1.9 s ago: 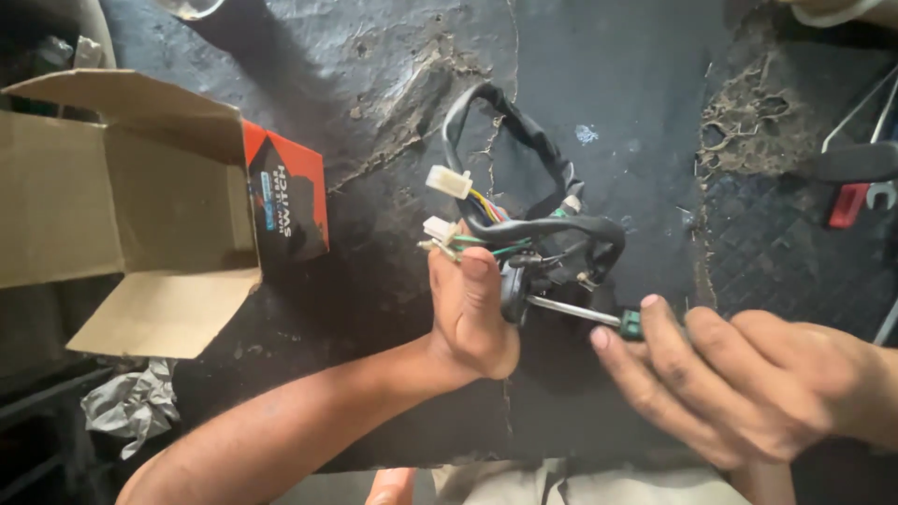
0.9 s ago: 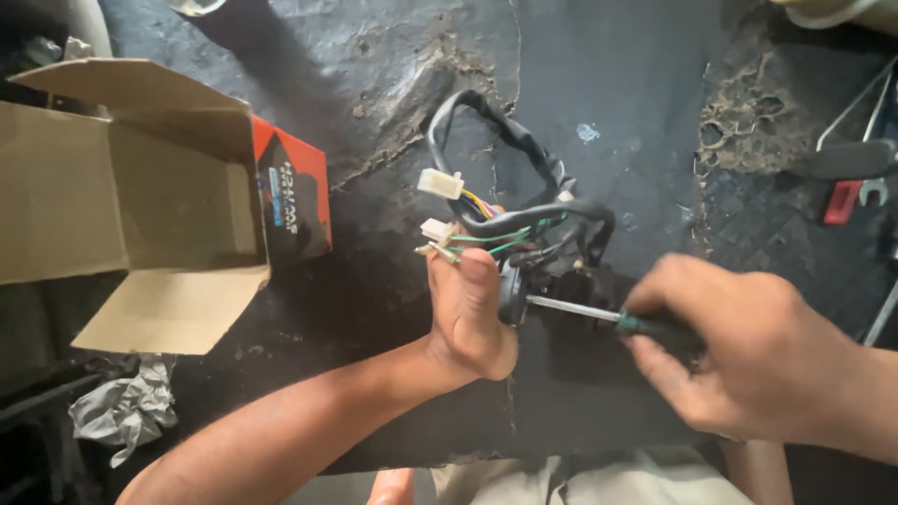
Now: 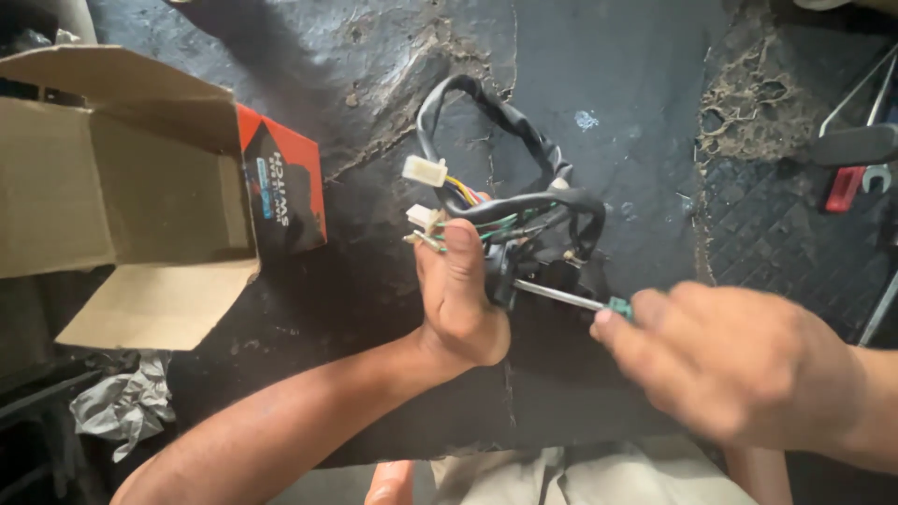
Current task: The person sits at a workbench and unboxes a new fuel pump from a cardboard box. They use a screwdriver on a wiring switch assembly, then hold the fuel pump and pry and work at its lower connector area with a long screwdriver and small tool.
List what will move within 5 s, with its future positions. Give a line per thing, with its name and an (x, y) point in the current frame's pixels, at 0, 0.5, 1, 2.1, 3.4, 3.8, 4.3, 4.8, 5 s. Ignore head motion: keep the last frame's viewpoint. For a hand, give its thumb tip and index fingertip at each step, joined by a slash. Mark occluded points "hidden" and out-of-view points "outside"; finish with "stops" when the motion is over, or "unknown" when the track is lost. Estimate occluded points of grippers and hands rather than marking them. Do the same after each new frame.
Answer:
black handlebar switch with wiring harness: (512, 250) (509, 252) (507, 254) (604, 284) (600, 280) (626, 300) (564, 274) (519, 231) (555, 284)
green-handled screwdriver: (613, 307) (605, 301) (585, 310) (692, 225) (642, 271) (747, 188) (742, 202) (738, 214) (738, 214)
left hand: (456, 224)/(504, 226) (456, 232)/(494, 217) (464, 228)/(505, 230) (560, 292)/(584, 207) (586, 340)/(617, 251) (581, 383)/(642, 308) (578, 358)/(559, 232) (538, 234)/(501, 124) (553, 304)/(524, 218)
right hand: (639, 348)/(608, 325) (629, 345)/(618, 325) (594, 317)/(609, 318) (699, 318)/(673, 260) (593, 334)/(644, 310) (713, 239)/(791, 145) (636, 241)/(609, 198) (656, 397)/(616, 393) (779, 440)/(666, 396)

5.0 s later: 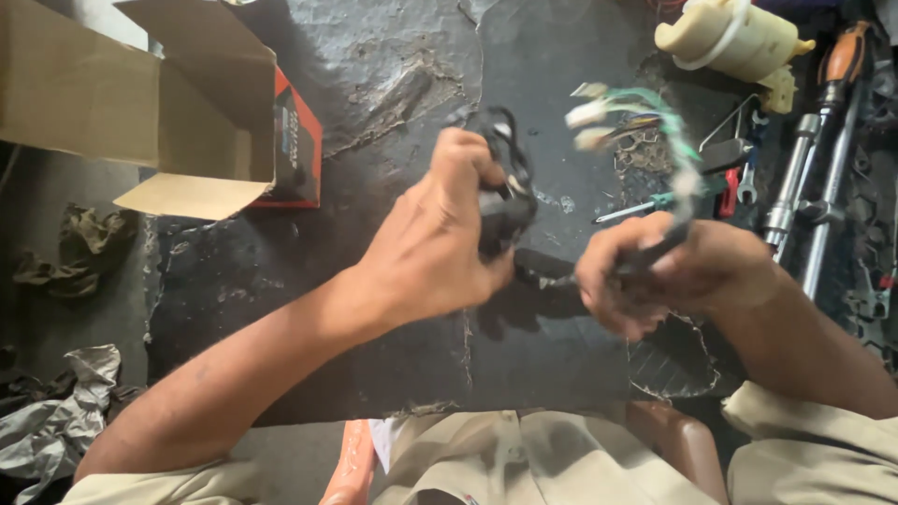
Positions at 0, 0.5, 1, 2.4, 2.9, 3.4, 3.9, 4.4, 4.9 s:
black handlebar switch with wiring harness: (508, 217) (551, 285) (537, 235) (352, 79) (330, 94) (316, 140) (264, 145) (283, 124) hidden
orange and black cardboard box: (227, 123) (227, 123) (227, 123) (237, 117) (299, 144) (296, 161) (291, 156) (260, 145) (266, 139)
left hand: (510, 252)/(483, 167) (535, 345)/(541, 245) (538, 299)/(502, 198) (236, 187)/(163, 52) (316, 193)/(271, 50) (315, 212)/(271, 61) (293, 217)/(255, 62) (286, 231)/(245, 53) (266, 138)/(225, 106)
right hand: (667, 297)/(597, 305) (583, 246)/(598, 230) (564, 293)/(564, 137) (392, 175)/outside (382, 145)/(365, 74) (348, 164)/(253, 104) (333, 228)/(263, 111) (387, 229)/(344, 137) (439, 261)/(409, 208)

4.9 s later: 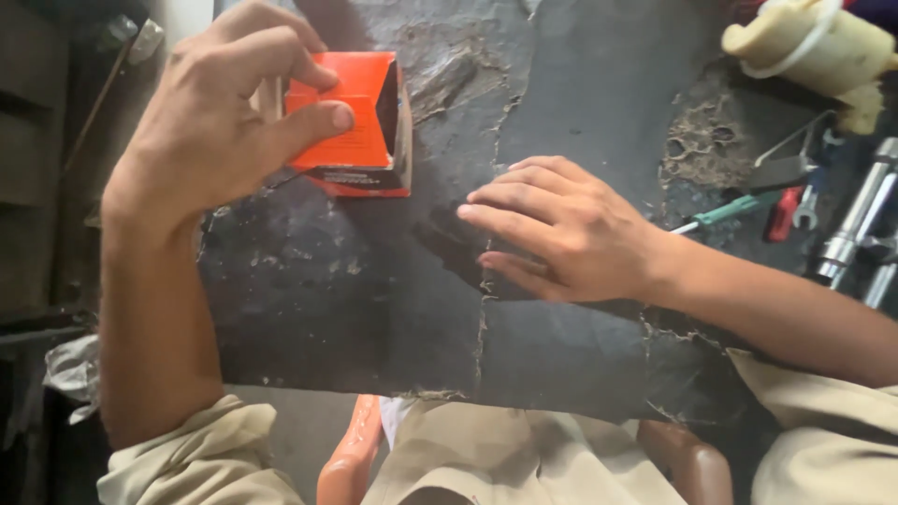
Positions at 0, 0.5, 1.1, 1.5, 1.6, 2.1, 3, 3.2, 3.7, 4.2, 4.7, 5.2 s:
orange and black cardboard box: (348, 123) (379, 128) (388, 154) (343, 145) (349, 139) (616, 80) outside outside outside stops
cream plastic fuel pump with float arm: (821, 49) (821, 49) (821, 49) (821, 49) (821, 49) (814, 57) (801, 72) (775, 74) (525, 179) (529, 235) (535, 240) (518, 229)
small red-handled screwdriver: (791, 194) (791, 194) (791, 194) (791, 194) (791, 194) (791, 194) (791, 194) (791, 194) (791, 194) (791, 194) (791, 194) (756, 193)
left hand: (343, 124)/(312, 90) (362, 128)/(152, 59) (408, 186)/(403, 136) (435, 182)/(419, 155) (428, 170)/(411, 151) (536, 206)/(513, 163) (799, 105)/outside (781, 98)/outside (505, 199)/(509, 106) (538, 215)/(530, 154) (515, 187)/(556, 208) (506, 172)/(548, 190)
right hand: (485, 261)/(466, 205) (360, 202)/(412, 69) (374, 206)/(422, 107) (401, 185)/(433, 81) (399, 185)/(435, 77) (734, 184)/outside outside outside (687, 344)/(700, 281) (542, 297)/(536, 235) (593, 288)/(594, 236) (749, 195)/(762, 178)

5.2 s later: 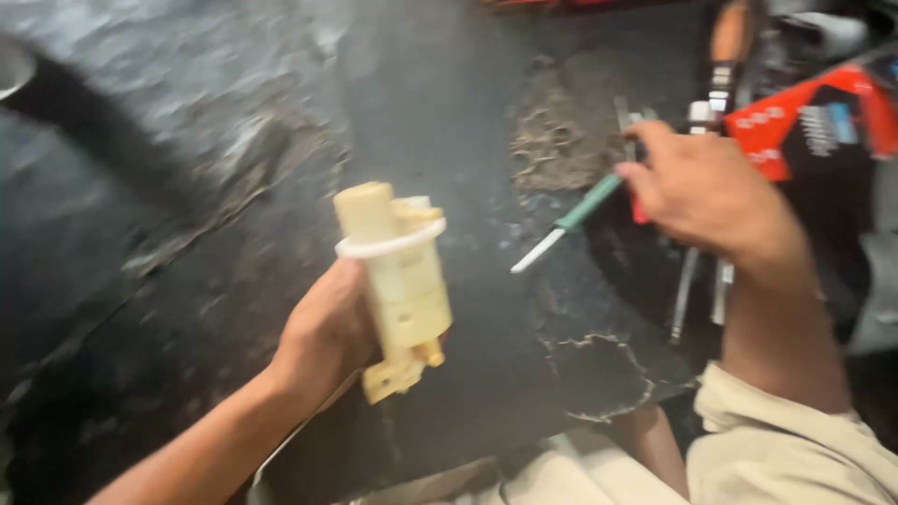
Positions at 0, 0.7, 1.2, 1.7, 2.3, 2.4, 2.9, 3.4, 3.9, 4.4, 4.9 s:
cream plastic fuel pump with float arm: (400, 283) (395, 285) (393, 282) (398, 282) (400, 286) (399, 286) (415, 305) (401, 295) (399, 300) (390, 295) (408, 323)
small red-handled screwdriver: (633, 166) (688, 121) (557, 302) (571, 308) (558, 337) (558, 345) (565, 334) (547, 347) (495, 350) (656, 343) (529, 347)
left hand: (346, 260)/(413, 242) (432, 348)/(418, 253) (445, 333)/(410, 256) (453, 332)/(406, 263) (454, 329)/(400, 261) (454, 327)/(400, 262) (461, 346)/(403, 258) (452, 345)/(406, 260) (432, 340)/(405, 252) (410, 334)/(408, 244) (403, 366)/(444, 266)
right hand: (626, 172)/(635, 148) (644, 125)/(633, 113) (583, 326)/(503, 307) (599, 343)/(509, 305) (546, 406)/(485, 318) (549, 399)/(483, 318) (586, 389)/(506, 320) (559, 393)/(482, 333) (514, 394)/(462, 347) (645, 373)/(628, 331) (565, 378)/(531, 341)

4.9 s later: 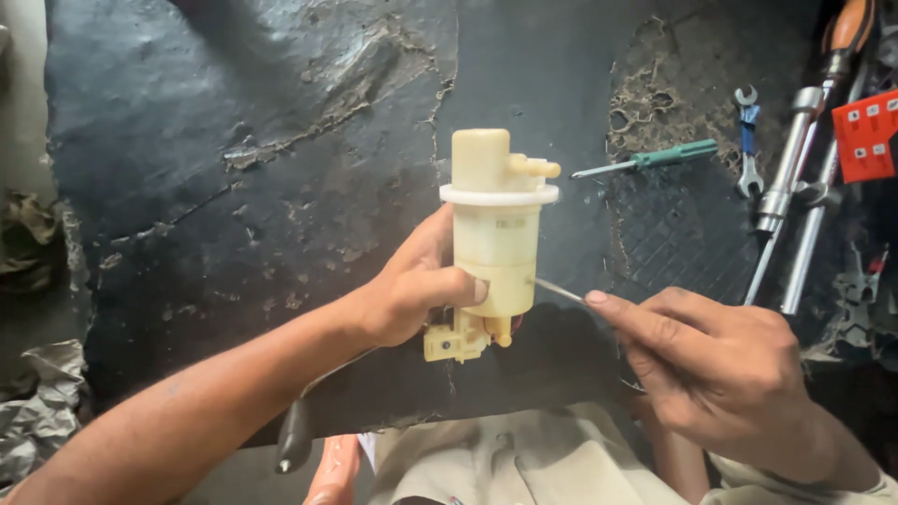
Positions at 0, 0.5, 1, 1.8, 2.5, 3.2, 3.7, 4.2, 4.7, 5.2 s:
cream plastic fuel pump with float arm: (494, 241) (507, 259) (482, 269) (471, 263) (491, 265) (488, 256) (514, 272) (479, 254) (462, 256) (443, 227)
small red-handled screwdriver: (589, 302) (607, 317) (512, 403) (550, 322) (572, 318) (557, 304) stops
left hand: (476, 288)/(524, 201) (488, 310)/(545, 229) (428, 288)/(538, 239) (408, 271)/(517, 252) (441, 301)/(531, 240) (442, 283)/(515, 272) (478, 308)/(531, 282) (432, 261)/(520, 274) (484, 323)/(515, 293) (485, 293)/(502, 259)
right hand: (631, 331)/(606, 287) (626, 331)/(609, 310) (499, 418)/(541, 365) (575, 340)/(566, 310) (607, 341)/(586, 311) (584, 333)/(567, 303) (565, 330)/(561, 307) (576, 343)/(568, 305) (543, 353)/(543, 312) (704, 275)/(720, 237)

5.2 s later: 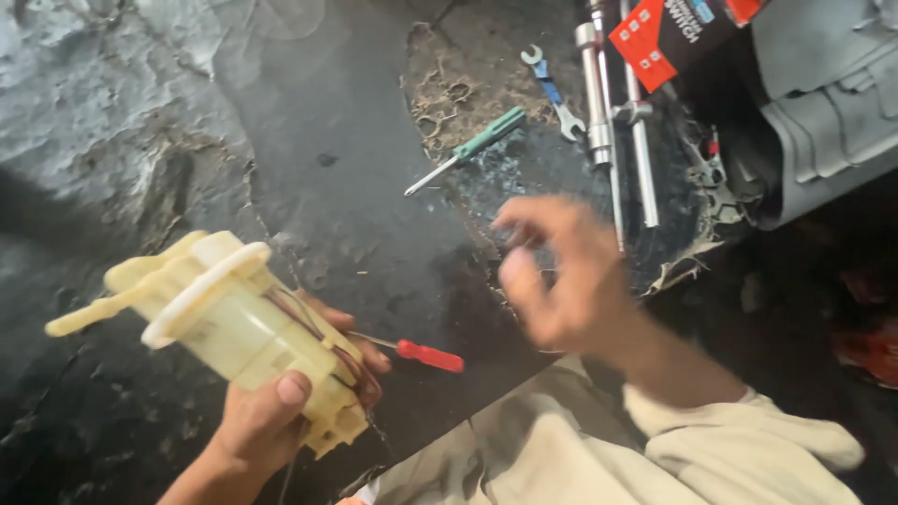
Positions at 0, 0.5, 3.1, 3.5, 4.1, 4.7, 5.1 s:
cream plastic fuel pump with float arm: (241, 330) (262, 309) (272, 287) (252, 259) (226, 247) stops
small red-handled screwdriver: (404, 348) (389, 353) (190, 432) hidden hidden hidden hidden
long orange-handled screwdriver: (608, 98) (585, 138) hidden (580, 222) (546, 316) (520, 309) (524, 322)
left hand: (298, 381)/(346, 317) (317, 327)/(344, 320) (305, 363)/(245, 347) (287, 341)/(226, 327) (254, 325)/(178, 301) (256, 323)/(181, 297) (261, 321)/(191, 297)
right hand: (525, 252)/(516, 213) (569, 58)/(574, 59) unknown

